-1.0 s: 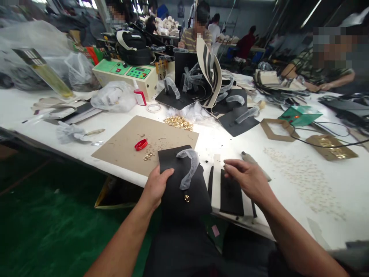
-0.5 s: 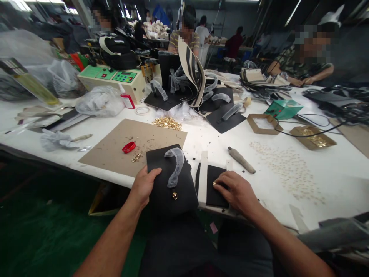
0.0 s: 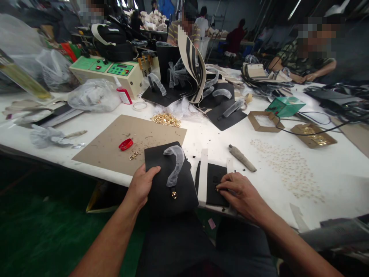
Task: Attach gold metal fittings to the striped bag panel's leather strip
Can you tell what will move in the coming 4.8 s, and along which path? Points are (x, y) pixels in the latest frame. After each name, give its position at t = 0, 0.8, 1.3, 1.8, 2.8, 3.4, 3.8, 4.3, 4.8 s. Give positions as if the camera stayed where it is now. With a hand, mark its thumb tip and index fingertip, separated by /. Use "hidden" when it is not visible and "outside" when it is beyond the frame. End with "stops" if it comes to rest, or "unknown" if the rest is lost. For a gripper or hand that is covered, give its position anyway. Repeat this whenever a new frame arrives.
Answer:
black and striped bag panel with handle: (171, 180) (171, 179) (171, 179) (171, 179) (171, 180) (171, 179) (170, 178) (166, 205) (174, 219)
left hand: (161, 166)/(161, 163) (162, 166)/(161, 163) (162, 166)/(161, 162) (161, 166)/(162, 162) (162, 166)/(161, 162) (162, 166)/(161, 162) (161, 167)/(159, 160) (159, 186)/(155, 171) (164, 200)/(158, 180)
right hand: (221, 189)/(216, 190) (219, 190)/(217, 189) (219, 190)/(218, 191) (220, 190)/(219, 193) (219, 189)/(219, 192) (218, 189)/(217, 191) (219, 189)/(219, 190) (223, 190)/(222, 192) (227, 186)/(220, 182)

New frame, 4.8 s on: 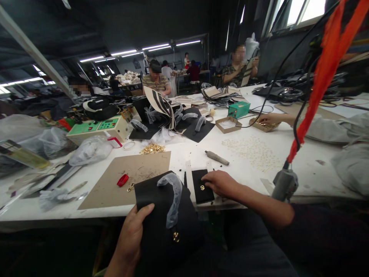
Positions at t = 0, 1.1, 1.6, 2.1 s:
black and striped bag panel with handle: (168, 219) (239, 235) (224, 243) (209, 221)
left hand: (155, 205)/(152, 195) outside/(246, 230) (216, 216)/(215, 212) (198, 189)/(198, 188)
right hand: (206, 183)/(202, 182) (238, 212)/(235, 221) (226, 214)/(220, 218) (206, 184)/(206, 185)

